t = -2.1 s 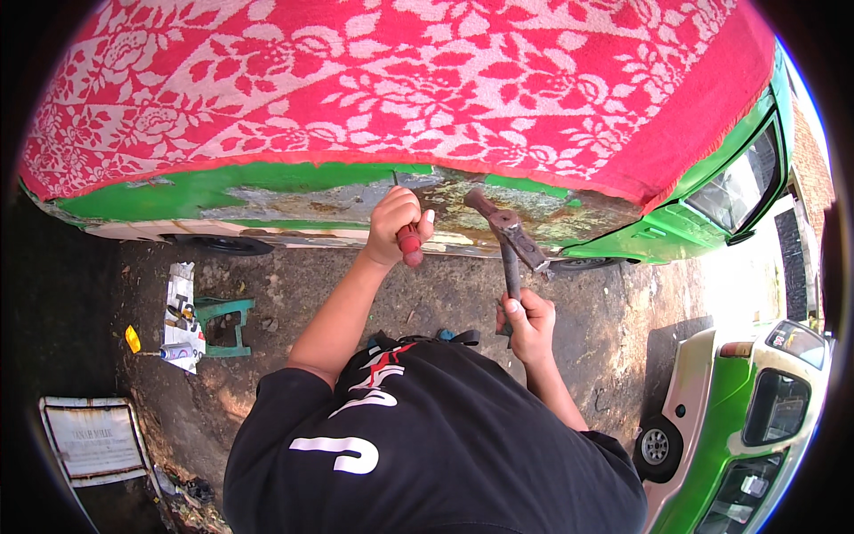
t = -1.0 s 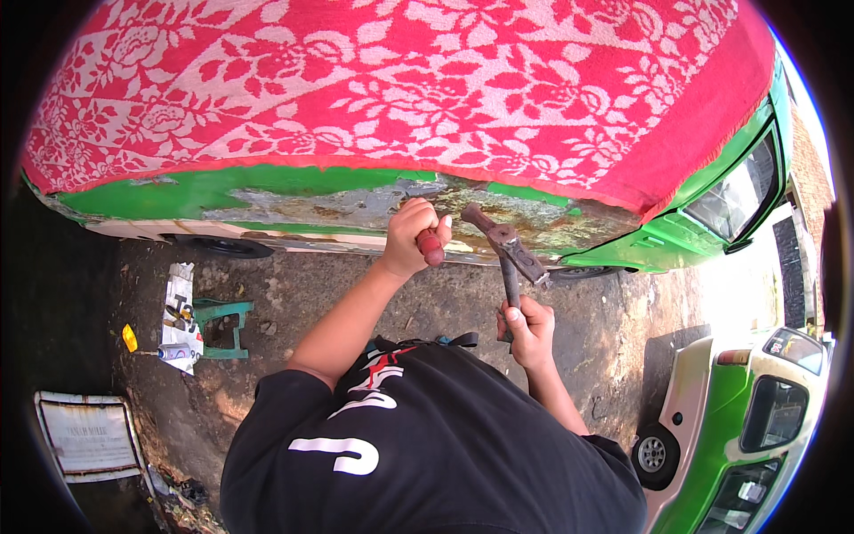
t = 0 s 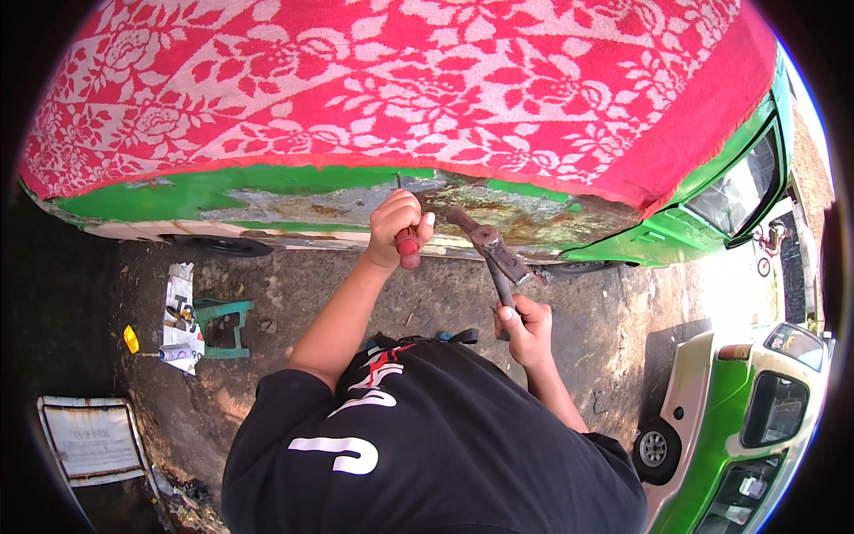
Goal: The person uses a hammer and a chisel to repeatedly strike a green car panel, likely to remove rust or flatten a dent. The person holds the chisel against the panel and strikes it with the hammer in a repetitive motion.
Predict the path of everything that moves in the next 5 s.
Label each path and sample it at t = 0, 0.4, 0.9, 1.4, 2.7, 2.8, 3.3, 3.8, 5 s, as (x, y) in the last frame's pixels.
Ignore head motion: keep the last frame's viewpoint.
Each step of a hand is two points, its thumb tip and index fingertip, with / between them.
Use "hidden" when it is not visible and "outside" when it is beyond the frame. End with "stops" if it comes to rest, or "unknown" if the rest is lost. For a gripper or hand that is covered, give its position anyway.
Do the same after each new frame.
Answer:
metal hammer: (495, 264) (495, 268) (493, 271) (497, 269) (495, 271) (495, 273) (464, 294) (487, 264) (536, 266)
red-handled chisel: (406, 232) (403, 234) (412, 232) (429, 223) (412, 234) (412, 234) (417, 220) (422, 215) (398, 241)
left hand: (430, 213)/(409, 225) (426, 215)/(406, 227) (438, 215)/(417, 226) (452, 227)/(441, 220) (435, 233)/(414, 232) (435, 232)/(415, 232) (439, 216)/(418, 217) (443, 205)/(419, 209) (433, 230)/(403, 237)
right hand: (497, 308)/(498, 318) (496, 310)/(497, 319) (497, 312)/(497, 319) (501, 311)/(500, 320) (502, 312)/(503, 321) (501, 313)/(502, 322) (489, 329)/(495, 322) (502, 315)/(504, 319) (538, 306)/(528, 313)

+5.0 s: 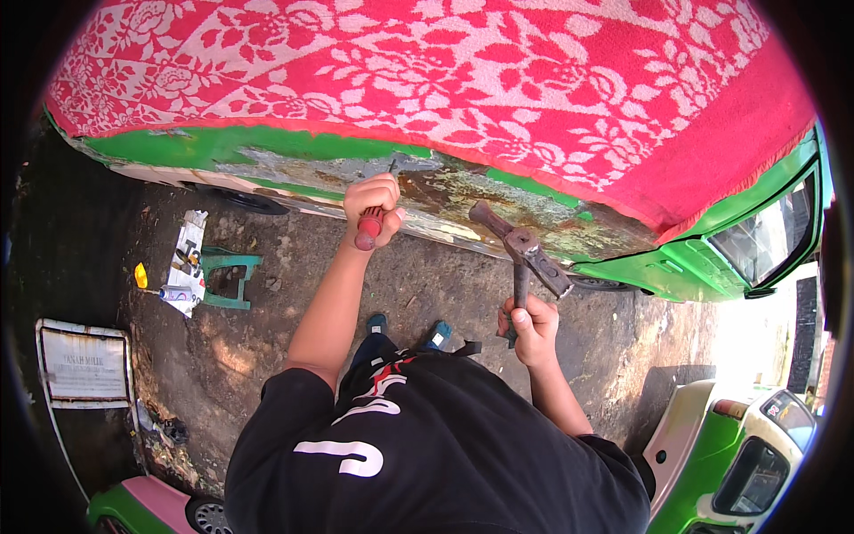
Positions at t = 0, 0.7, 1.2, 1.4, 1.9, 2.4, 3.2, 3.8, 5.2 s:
metal hammer: (520, 267) (502, 265) (491, 262) (492, 262) (492, 260) (447, 265) (472, 251) (472, 212) (510, 239)
red-handled chisel: (374, 215) (357, 194) (357, 196) (362, 197) (366, 199) (385, 178) (396, 172) (386, 162) (359, 191)
left hand: (409, 209)/(381, 213) (386, 192)/(366, 194) (386, 198)/(366, 198) (391, 198)/(369, 198) (394, 199)/(371, 197) (412, 175)/(387, 174) (418, 169)/(397, 174) (404, 167)/(387, 175) (387, 190)/(365, 192)
right hand: (511, 311)/(505, 317) (481, 317)/(475, 325) (470, 313)/(467, 321) (470, 313)/(468, 321) (475, 310)/(471, 318) (445, 313)/(444, 304) (458, 299)/(457, 301) (467, 287)/(462, 296) (494, 297)/(483, 303)

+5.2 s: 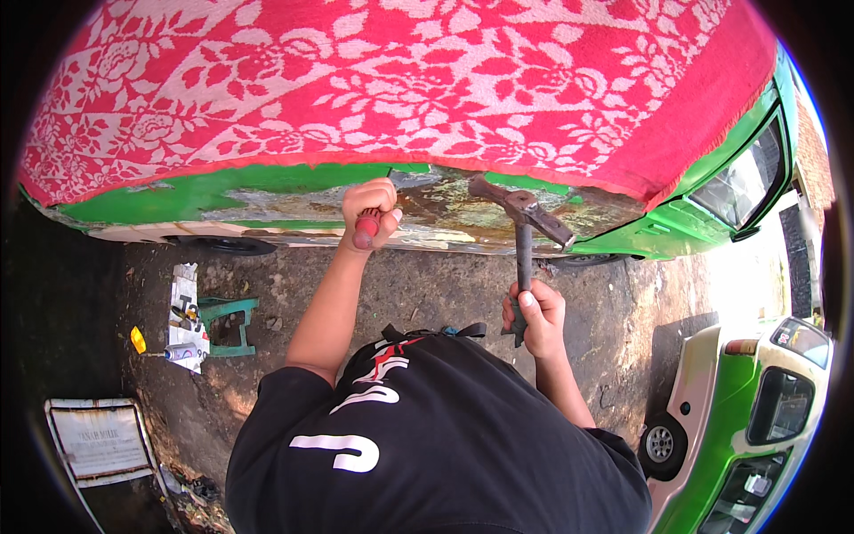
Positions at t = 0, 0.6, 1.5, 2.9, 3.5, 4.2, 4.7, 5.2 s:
metal hammer: (523, 236) (458, 222) (472, 187) (494, 199) (495, 207) (468, 206) (419, 226) (481, 209)
red-handled chisel: (371, 216) (379, 172) (382, 149) (349, 198) (344, 187) (362, 169) (368, 179) (355, 213)
left hand: (399, 210)/(376, 216) (409, 166)/(388, 179) (409, 146)/(410, 147) (378, 183)/(362, 202) (373, 171)/(361, 188) (391, 158)/(381, 175) (393, 167)/(382, 186) (385, 199)/(368, 214)
right hand: (520, 292)/(508, 300) (488, 285)/(482, 284) (487, 262)/(484, 273) (506, 254)/(495, 265) (507, 265)/(497, 275) (490, 266)/(483, 276) (462, 279)/(465, 280) (496, 264)/(484, 271)

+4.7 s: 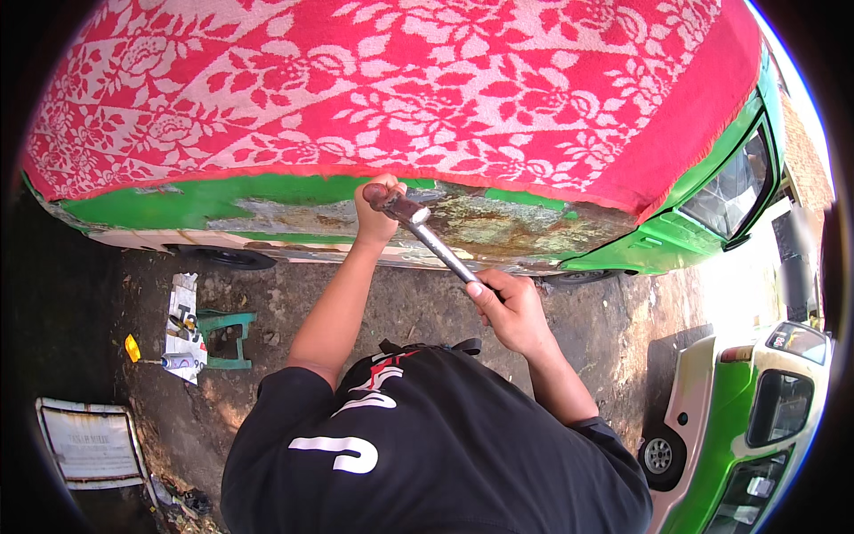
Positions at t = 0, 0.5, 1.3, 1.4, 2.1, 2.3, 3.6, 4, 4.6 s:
metal hammer: (427, 236) (484, 222) (514, 199) (515, 197) (508, 206) (504, 208) (521, 184) (519, 186) (520, 193)
red-handled chisel: (376, 194) (365, 225) (404, 229) (407, 229) (415, 242) (417, 238) (433, 238) (432, 241) (427, 236)
left hand: (401, 183)/(389, 200) (393, 212)/(377, 227) (428, 211)/(415, 227) (432, 212)/(418, 226) (434, 224)/(423, 235) (436, 219)/(426, 231) (456, 214)/(439, 231) (458, 219)/(436, 235) (454, 216)/(431, 231)
right hand: (468, 285)/(469, 287) (498, 273)/(487, 280) (545, 236)/(537, 246) (546, 232)/(538, 243) (539, 236)/(532, 245) (535, 240)/(528, 249) (554, 212)/(547, 221) (552, 217)/(545, 226) (551, 229)/(546, 237)

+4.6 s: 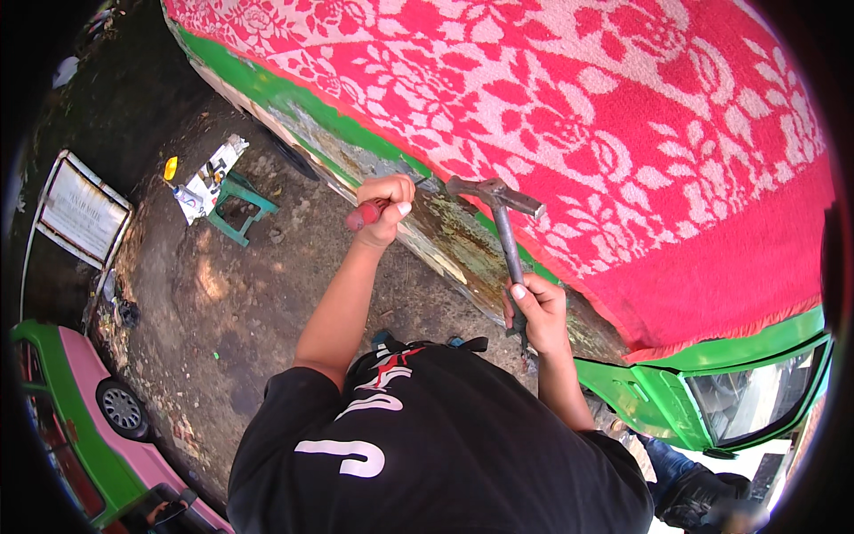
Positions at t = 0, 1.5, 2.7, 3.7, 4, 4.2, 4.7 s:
metal hammer: (504, 231) (464, 235) (541, 213) (533, 218) (529, 218) (526, 218) (479, 235)
red-handled chisel: (376, 207) (394, 167) (374, 197) (380, 196) (381, 198) (383, 195) (412, 200)
left hand: (410, 204)/(388, 208) (431, 161)/(413, 178) (409, 178)/(394, 199) (412, 174)/(398, 198) (412, 174)/(399, 198) (416, 171)/(402, 196) (440, 170)/(423, 195)
right hand: (512, 288)/(504, 294) (485, 295)/(483, 284) (541, 274)/(528, 274) (534, 279)/(525, 277) (532, 278)/(523, 278) (529, 278)/(521, 278) (504, 291)/(497, 283)

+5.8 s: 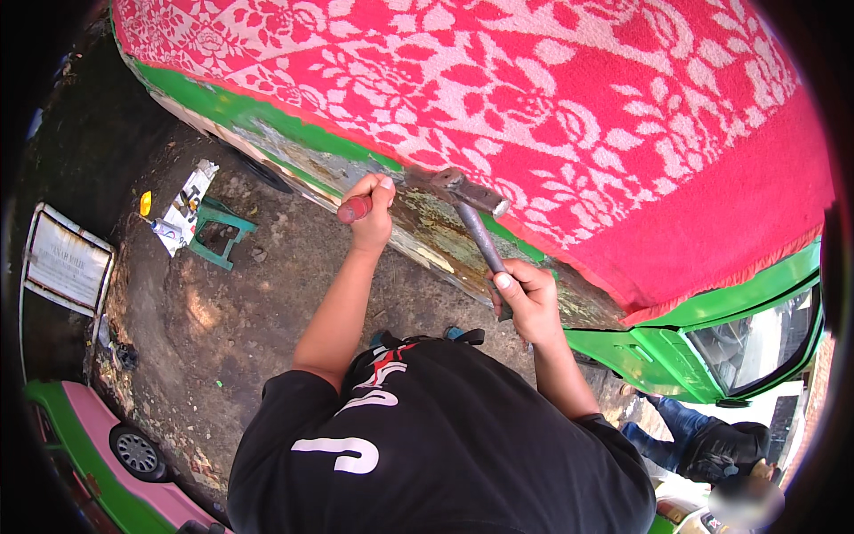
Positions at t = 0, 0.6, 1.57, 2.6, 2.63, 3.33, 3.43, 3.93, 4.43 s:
metal hammer: (474, 224) (492, 209) (450, 224) (506, 212) (506, 212) (447, 224) (468, 208) (522, 191) (554, 228)
red-handled chisel: (360, 204) (347, 199) (371, 171) (361, 200) (361, 200) (389, 157) (376, 144) (418, 152) (458, 233)
left hand: (388, 179)/(379, 202) (372, 172)/(365, 197) (405, 149)/(394, 170) (388, 171)/(379, 197) (387, 172)/(378, 197) (417, 141)/(400, 170) (405, 134)/(394, 156) (436, 149)/(429, 157) (477, 220)/(453, 221)
right hand: (495, 275)/(486, 277) (507, 264)/(497, 269) (488, 272)/(482, 254) (518, 269)/(506, 260) (518, 270)/(506, 261) (492, 272)/(489, 256) (499, 264)/(494, 253) (529, 256)/(516, 247) (551, 282)/(537, 276)

